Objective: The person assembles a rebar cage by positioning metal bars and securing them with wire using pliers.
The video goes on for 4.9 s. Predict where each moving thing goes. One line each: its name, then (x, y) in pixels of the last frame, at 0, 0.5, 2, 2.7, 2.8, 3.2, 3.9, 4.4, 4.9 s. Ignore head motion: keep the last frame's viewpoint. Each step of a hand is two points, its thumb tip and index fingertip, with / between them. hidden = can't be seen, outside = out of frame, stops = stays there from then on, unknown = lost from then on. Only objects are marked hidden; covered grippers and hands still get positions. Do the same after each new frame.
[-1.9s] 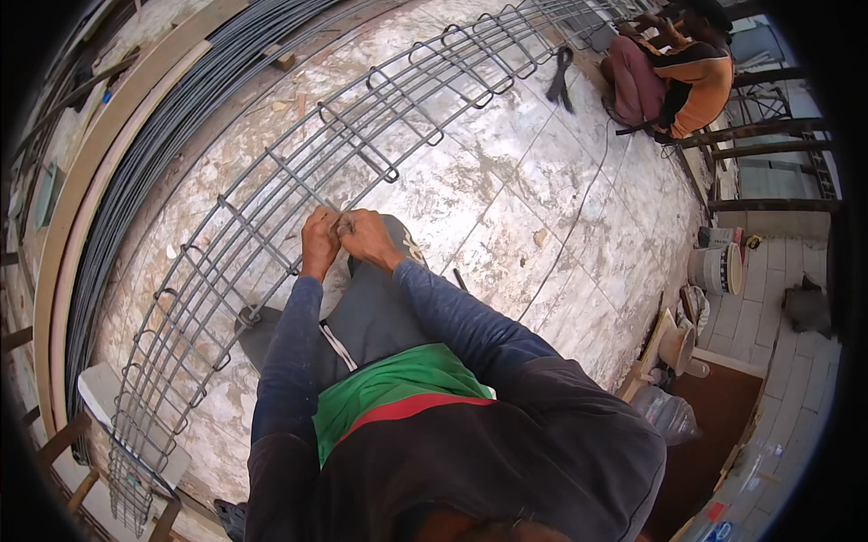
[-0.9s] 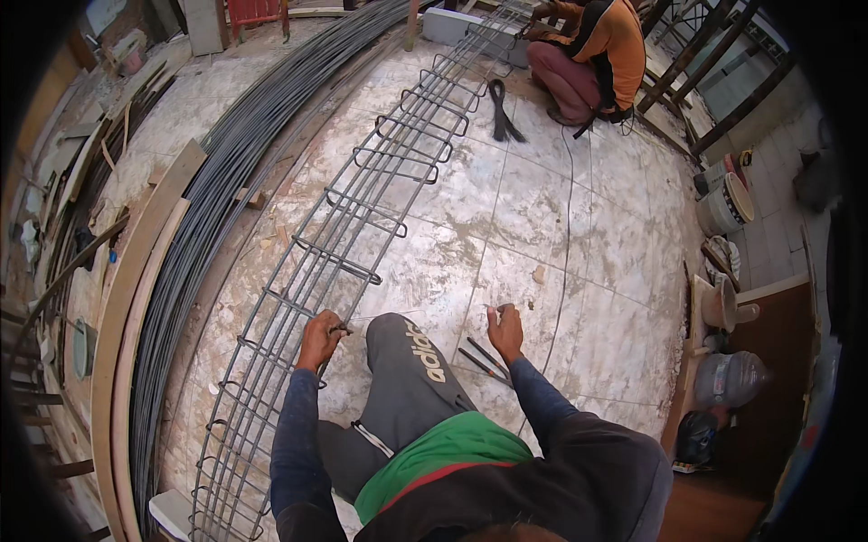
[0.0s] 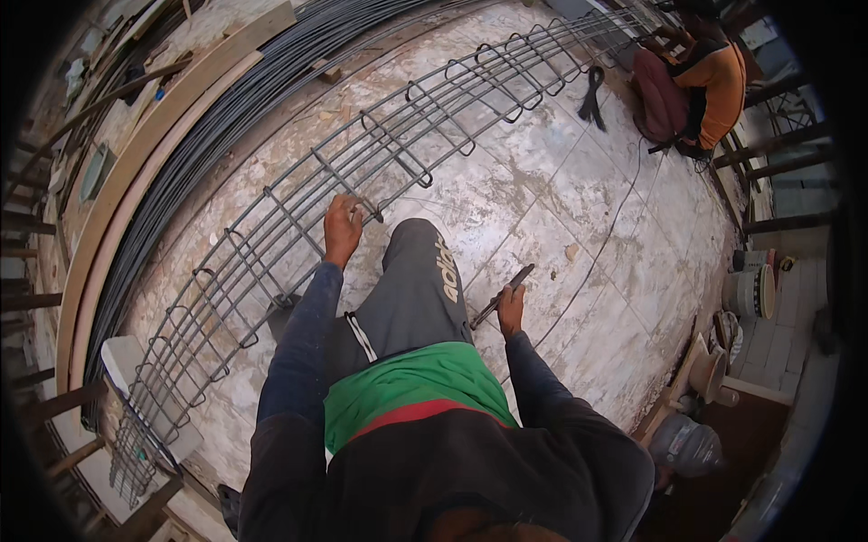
metal tying pliers: (502, 295) (430, 323) (391, 225) (378, 219) (378, 221) (387, 215) (360, 218) (395, 232) (463, 277)
left hand: (362, 211)/(361, 202) (415, 265)/(455, 276) (382, 246)/(379, 214) (367, 172)/(347, 147) (367, 173)/(348, 148) (365, 171)/(348, 146) (361, 171)/(345, 146) (369, 168)/(353, 146) (372, 233)/(389, 216)
right hand: (508, 286)/(508, 288) (455, 317)/(439, 316) (446, 212)/(438, 197) (445, 228)/(433, 207) (445, 228)/(432, 208) (450, 220)/(452, 215) (422, 215)/(427, 204) (454, 237)/(460, 231) (517, 305)/(506, 293)

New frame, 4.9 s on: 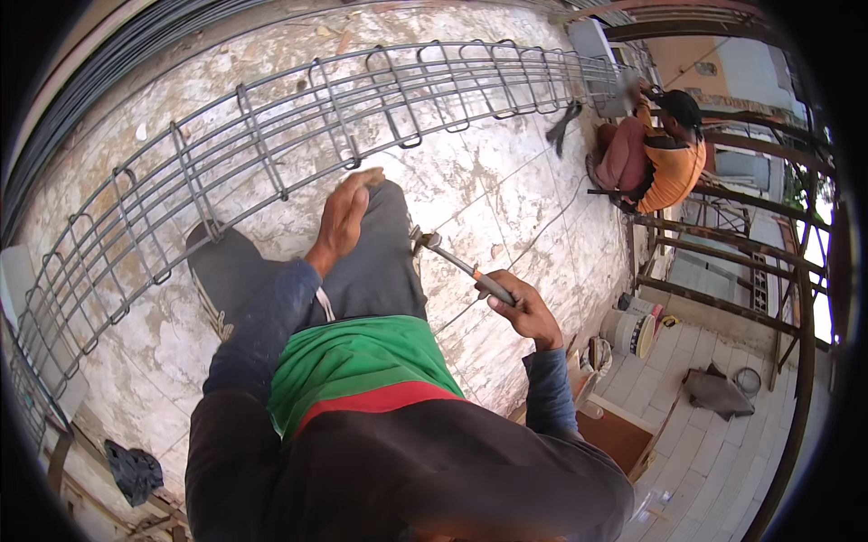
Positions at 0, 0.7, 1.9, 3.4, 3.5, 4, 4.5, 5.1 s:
metal tying pliers: (464, 267) (390, 224) (392, 167) (390, 201) (389, 198) (404, 195) (411, 176) (397, 185)
left hand: (370, 188)/(382, 171) (403, 224)/(406, 222) (396, 168)/(405, 176) (350, 109)/(343, 78) (350, 108)/(342, 77) (410, 202)/(415, 188) (420, 191)/(420, 178) (357, 127)/(355, 92)
right hand: (487, 299)/(479, 285) (430, 259)/(428, 245) (429, 187)/(425, 172) (402, 217)/(400, 230) (404, 205)/(395, 228) (418, 189)/(406, 216) (426, 189)/(453, 181) (414, 210)/(433, 224)

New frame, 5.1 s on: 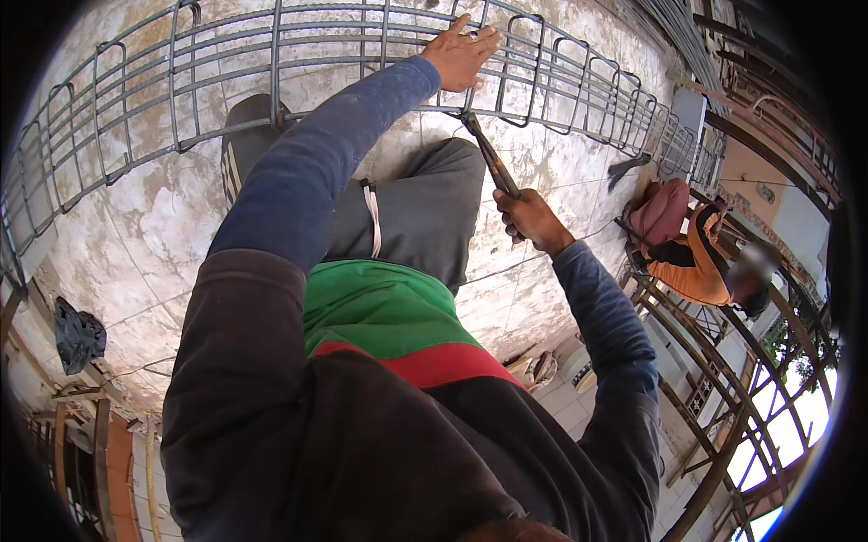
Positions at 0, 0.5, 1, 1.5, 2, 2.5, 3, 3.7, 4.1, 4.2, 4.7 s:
metal tying pliers: (492, 160) (478, 159) (489, 167) (504, 163) (509, 144) (513, 145) (474, 203) (455, 207) hidden hidden hidden
left hand: (477, 78)/(495, 44) (476, 75)/(497, 42) (474, 181)/(505, 171) (495, 168)/(506, 164) (473, 165)/(483, 146) (503, 131)/(490, 131) (494, 158)/(471, 168) (406, 167)/(405, 186) (443, 225)/(429, 251) (441, 233)/(427, 260) (450, 246)/(441, 242)
right hand: (496, 193)/(507, 215) (475, 196)/(475, 214) (488, 206)/(498, 214) (527, 198)/(536, 186) (547, 173)/(552, 171) (534, 166)/(546, 169) (469, 229)/(468, 229) (455, 217)/(462, 219) (451, 219)/(429, 205) (456, 222)/(433, 213) (494, 203)/(474, 193)

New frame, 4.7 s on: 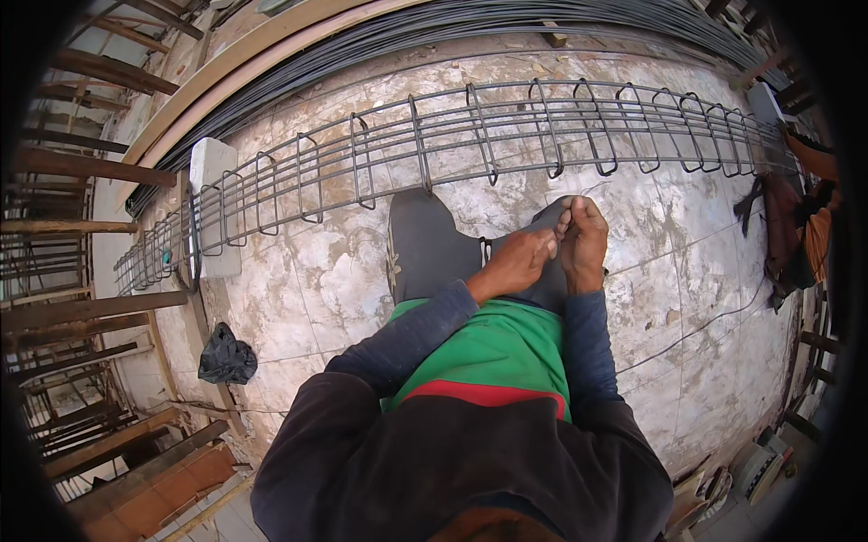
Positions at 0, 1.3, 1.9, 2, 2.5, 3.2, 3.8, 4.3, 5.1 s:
thin tie wire: (560, 228) (557, 230) (558, 219) (566, 227) (577, 224) (529, 253) (517, 118) (525, 86) (526, 89)
left hand: (556, 241)/(554, 248) (526, 254)/(527, 268) (509, 231)/(510, 248) (512, 237)/(511, 254) (525, 248)/(524, 255) (524, 252)/(522, 255) (521, 123)/(519, 118) (533, 84)/(527, 84) (528, 95)/(531, 87)
right hand: (582, 199)/(567, 201) (609, 196)/(597, 190) (623, 202)/(616, 196) (629, 205)/(622, 202) (638, 184)/(625, 183) (541, 255)/(543, 246) (550, 237)/(553, 234) (554, 237)/(556, 235) (559, 231)/(562, 235)

